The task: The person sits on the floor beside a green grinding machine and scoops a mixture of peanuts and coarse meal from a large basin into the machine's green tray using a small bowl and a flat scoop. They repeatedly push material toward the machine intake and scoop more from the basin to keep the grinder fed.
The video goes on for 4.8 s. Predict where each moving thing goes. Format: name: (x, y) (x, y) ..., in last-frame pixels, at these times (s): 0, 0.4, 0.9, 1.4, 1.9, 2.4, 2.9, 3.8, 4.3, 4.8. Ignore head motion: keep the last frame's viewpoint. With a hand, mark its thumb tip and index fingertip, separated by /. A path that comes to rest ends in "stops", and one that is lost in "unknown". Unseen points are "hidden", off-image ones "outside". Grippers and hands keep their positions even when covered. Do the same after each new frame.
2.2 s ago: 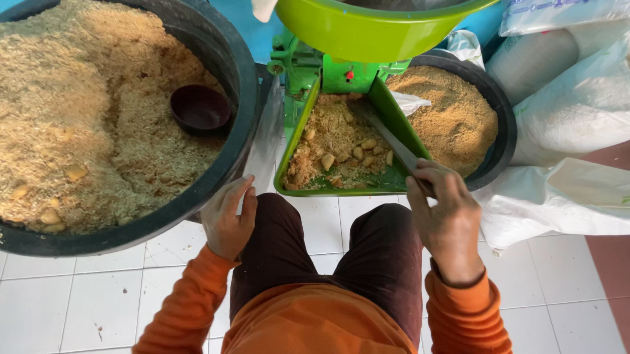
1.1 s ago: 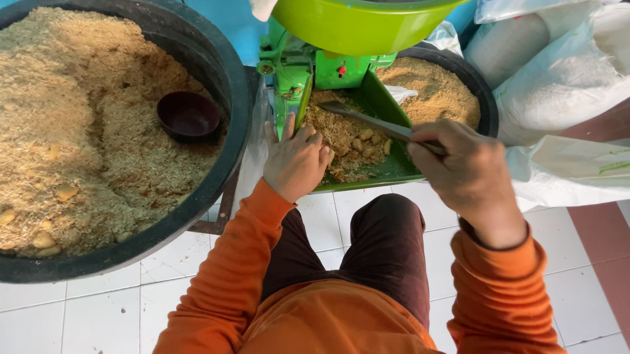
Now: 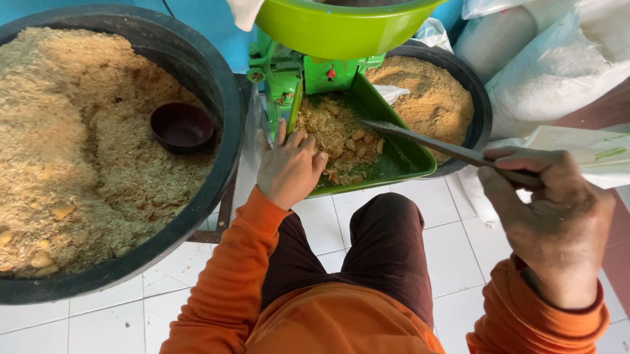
long flat wooden spatula: (438, 147) (368, 131) (359, 120) (361, 118) (462, 158) (395, 137) (409, 149) (364, 121) (374, 121) (360, 118)
right hand: (487, 169)/(507, 164) (386, 165)/(393, 157) (368, 144)/(370, 137) (372, 142)/(375, 137) (518, 185)/(545, 169) (430, 170)/(444, 166) (440, 179)/(459, 178) (376, 151)/(379, 143) (396, 145)/(397, 139) (372, 141)/(373, 134)

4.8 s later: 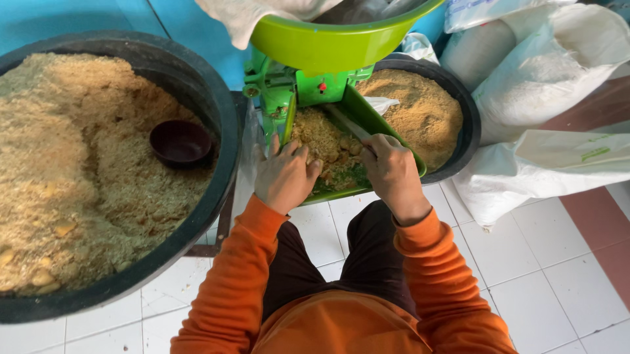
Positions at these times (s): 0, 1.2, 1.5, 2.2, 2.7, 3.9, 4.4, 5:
long flat wooden spatula: (352, 128) (387, 152) (376, 144) (360, 132) (369, 137) (366, 140) (364, 131) (367, 130)
right hand: (365, 148)/(365, 142) (418, 185)/(427, 181) (404, 175)/(412, 172) (373, 157)/(379, 150) (390, 159)/(390, 150) (388, 166)/(392, 160) (388, 154)/(391, 146) (396, 152)/(403, 146)

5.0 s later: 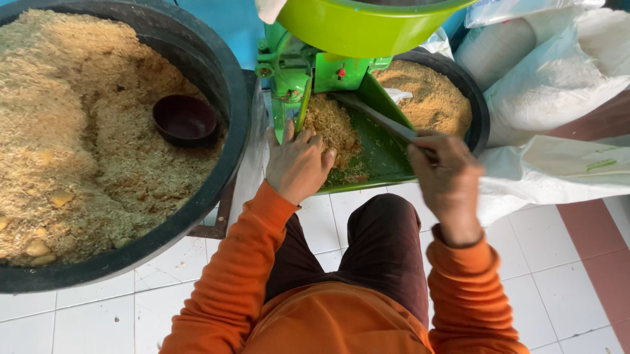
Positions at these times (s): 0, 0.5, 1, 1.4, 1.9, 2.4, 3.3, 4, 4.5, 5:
long flat wooden spatula: (384, 122) (379, 129) (423, 141) (408, 159) (397, 148) (376, 139) (365, 122) (372, 121) (398, 145) (369, 134)
left hand: (330, 151)/(315, 141) (327, 151)/(315, 137) (325, 151)/(313, 140) (325, 154)/(312, 144) (327, 152)/(313, 143) (326, 154)/(311, 144) (328, 153)/(313, 145) (330, 157)/(310, 156) (327, 156)/(311, 160) (322, 154)/(309, 151)
right hand: (412, 148)/(420, 141) (392, 152)/(402, 148) (470, 187)/(492, 182) (441, 199)/(457, 195) (426, 183)/(440, 181) (399, 175)/(414, 166) (378, 149)/(382, 144) (385, 147)/(390, 141) (429, 165)/(440, 156) (386, 161)/(395, 156)

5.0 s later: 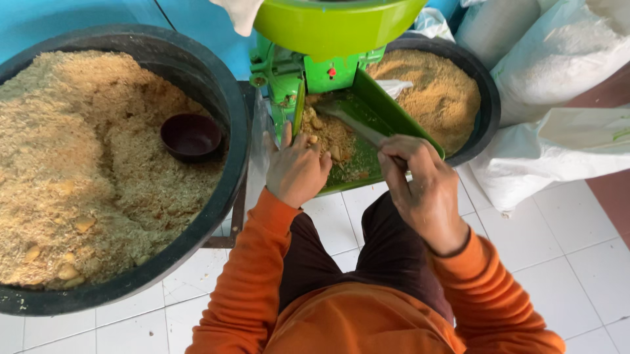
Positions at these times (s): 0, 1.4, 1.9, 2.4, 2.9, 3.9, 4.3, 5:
long flat wooden spatula: (364, 131) (353, 142) (352, 122) (386, 121) (449, 157) (403, 135) (414, 131) (439, 159)
left hand: (325, 156)/(312, 154) (325, 154)/(313, 167) (324, 156)/(314, 162) (322, 157)/(320, 148) (322, 135)/(310, 131) (287, 156)/(288, 161) (300, 129)/(297, 135) (296, 111)/(298, 116)
right hand: (385, 155)/(392, 149) (368, 166)/(377, 163) (361, 150)/(366, 144) (408, 143)/(416, 138) (521, 193)/(536, 194) (422, 158)/(431, 153) (449, 152)/(460, 148) (487, 192)/(498, 191)

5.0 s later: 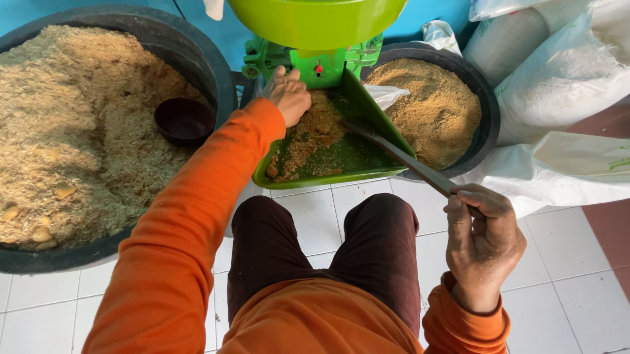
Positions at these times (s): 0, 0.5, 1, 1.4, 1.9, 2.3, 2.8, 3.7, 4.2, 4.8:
long flat wooden spatula: (411, 163) (408, 167) (359, 120) (365, 123) (326, 130) (334, 129) (337, 123) (326, 134) (329, 130) (342, 135)
left hand: (290, 106)/(290, 111) (302, 104)/(302, 102) (246, 162)/(241, 156) (204, 300)/(203, 290) (251, 202)/(245, 189) (288, 153)/(285, 156) (289, 151)/(287, 157) (293, 153)/(296, 140) (294, 153)/(291, 142) (296, 152)/(289, 146)
right hand: (454, 201)/(465, 200) (453, 201)/(463, 202) (378, 147)/(384, 143) (391, 145)/(397, 141) (350, 163)/(354, 160) (349, 156)/(355, 153) (352, 153)/(356, 149) (339, 172)/(348, 171) (338, 167)/(344, 164) (358, 170)/(365, 167)

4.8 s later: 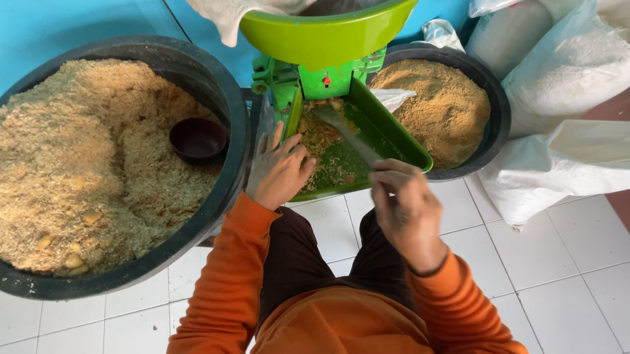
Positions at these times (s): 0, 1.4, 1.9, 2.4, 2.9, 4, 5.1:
long flat wooden spatula: (356, 144) (380, 136) (341, 156) (348, 144) (392, 144) (372, 125) (366, 124)
left hand: (309, 162)/(302, 157) (287, 146)/(291, 130) (296, 136)/(299, 119) (318, 161)/(323, 147) (320, 162)/(323, 154) (317, 157)/(323, 149) (319, 159)/(321, 154)
right hand: (375, 177)/(382, 174) (400, 157)/(409, 152) (357, 183)/(368, 173) (359, 172)/(367, 166) (419, 175)/(430, 170) (386, 146)/(387, 137) (380, 151)/(383, 143)

